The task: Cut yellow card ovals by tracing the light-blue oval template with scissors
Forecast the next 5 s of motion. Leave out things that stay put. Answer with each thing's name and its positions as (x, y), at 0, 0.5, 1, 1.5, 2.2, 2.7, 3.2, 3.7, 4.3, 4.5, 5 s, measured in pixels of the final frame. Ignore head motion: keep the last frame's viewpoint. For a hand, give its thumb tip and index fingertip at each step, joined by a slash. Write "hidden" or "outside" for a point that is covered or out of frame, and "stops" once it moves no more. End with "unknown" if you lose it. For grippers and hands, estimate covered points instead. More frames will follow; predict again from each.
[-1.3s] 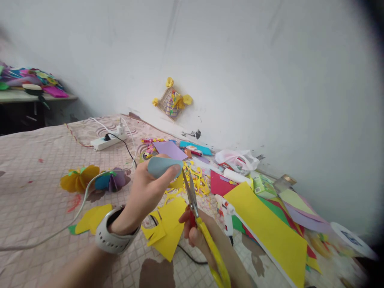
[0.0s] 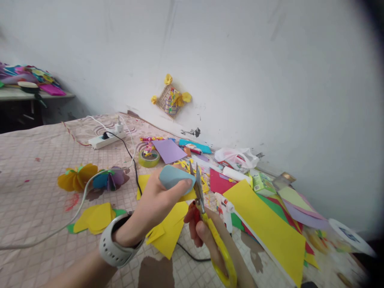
scissors with yellow and red handles: (202, 211) (203, 211) (208, 206) (218, 200) (225, 199) (204, 201) (172, 237) (208, 259) (207, 257) (206, 256) (204, 255)
light-blue oval template: (176, 177) (176, 177) (159, 162) (183, 185) (196, 192) (182, 200) (119, 229) (104, 207) stops
left hand: (194, 180)/(190, 187) (193, 180)/(189, 188) (179, 163)/(174, 169) (195, 196)/(191, 197) (198, 187)/(190, 196) (180, 196)/(174, 202) (107, 226)/(103, 236) (79, 207)/(72, 215) (170, 228)/(169, 224) (179, 225)/(180, 212) (176, 223)/(179, 212)
right hand: (197, 219)/(190, 225) (197, 219)/(191, 229) (194, 208)/(203, 218) (203, 200)/(208, 204) (206, 199)/(211, 197) (188, 206)/(194, 203) (157, 244)/(164, 240) (203, 266)/(204, 256) unknown

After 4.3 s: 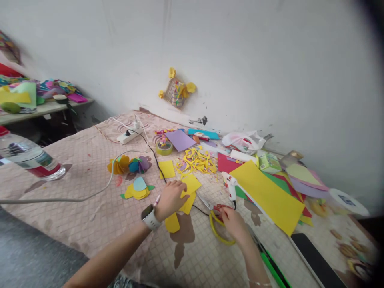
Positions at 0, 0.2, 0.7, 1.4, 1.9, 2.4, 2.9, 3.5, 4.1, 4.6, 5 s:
small yellow card rectangle: (191, 184) (191, 184) (192, 183) (208, 161) (211, 161) (213, 165) stops
left hand: (186, 195)/(185, 193) (193, 194)/(193, 186) (191, 193)/(192, 186) (199, 161)/(196, 153) (210, 160)/(206, 163) (213, 161)/(211, 163) (212, 161)/(210, 166) stops

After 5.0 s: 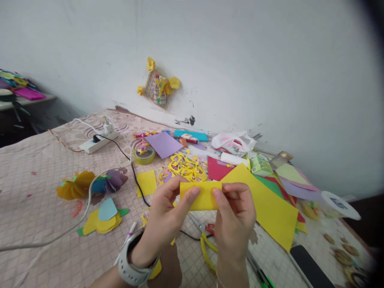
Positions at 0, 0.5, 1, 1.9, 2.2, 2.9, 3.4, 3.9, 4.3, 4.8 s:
small yellow card rectangle: (201, 196) (197, 194) (194, 198) (201, 187) (196, 188) (207, 204) (207, 207) (180, 177) (193, 182) (205, 178)
yellow card oval: (155, 269) (155, 269) (155, 269) (155, 269) (155, 269) (155, 269) (155, 269) (150, 260) (196, 214) (208, 176)
left hand: (200, 187)/(197, 196) (194, 184)/(188, 194) (204, 194)/(197, 198) (191, 178)/(188, 182) (184, 174)/(182, 178) (203, 193)/(202, 201) (198, 197)/(198, 202) (170, 174)/(168, 178) (184, 178)/(180, 183) (200, 187)/(201, 190)
right hand: (215, 189)/(225, 192) (212, 191)/(223, 186) (203, 194)/(206, 201) (210, 186)/(212, 191) (204, 188)/(206, 192) (206, 189)/(208, 193) (210, 193)/(212, 197) (152, 273)/(157, 264) (188, 221)/(190, 217) (196, 193)/(202, 194)

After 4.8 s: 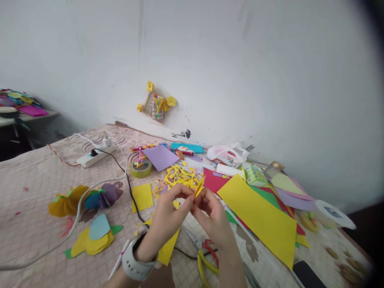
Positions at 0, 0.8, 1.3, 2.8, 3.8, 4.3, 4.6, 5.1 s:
small yellow card rectangle: (199, 189) (204, 206) (206, 208) (218, 202) (213, 202) stops
yellow card oval: (200, 186) (205, 204) (207, 206) (219, 201) (214, 202) (212, 203) stops
left hand: (193, 198)/(195, 200) (196, 198)/(192, 203) (196, 196)/(193, 199) (210, 214)/(204, 218) (206, 212)/(201, 221) (205, 212)/(201, 221) (203, 211)/(199, 220) (202, 208)/(200, 220)
right hand: (191, 204)/(196, 205) (202, 200)/(199, 194) (204, 201)/(200, 194) (215, 195)/(214, 198) (210, 195)/(209, 195) (208, 195)/(207, 199) (208, 196)/(206, 196) (206, 196)/(206, 191)

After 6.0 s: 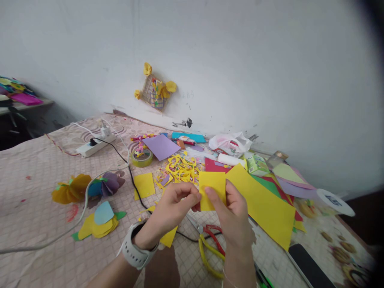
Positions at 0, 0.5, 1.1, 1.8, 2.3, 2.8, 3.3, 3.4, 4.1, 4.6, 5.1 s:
small yellow card rectangle: (212, 191) (207, 199) (207, 195) (207, 195) (207, 196) (203, 195) (203, 198) (202, 199) (196, 194) (201, 200) (198, 200)
yellow card oval: (212, 191) (207, 197) (207, 194) (207, 195) (207, 195) (204, 195) (204, 197) (202, 197) (196, 192) (200, 196) (197, 197)
left hand: (203, 195)/(200, 208) (197, 188)/(193, 192) (197, 186)/(192, 191) (198, 187)/(194, 192) (198, 188)/(193, 193) (193, 187)/(189, 192) (204, 201)/(196, 202) (204, 202)/(201, 203) (206, 205)/(205, 201) (212, 213)/(211, 209) (213, 213)/(210, 213)
right hand: (206, 187)/(206, 183) (202, 193)/(199, 184) (202, 189)/(199, 182) (205, 185)/(202, 180) (205, 186)/(202, 181) (205, 187)/(203, 192) (204, 190)/(205, 198) (203, 190)/(204, 199) (203, 192)/(205, 198) (205, 197)/(211, 206) (206, 193)/(215, 207)

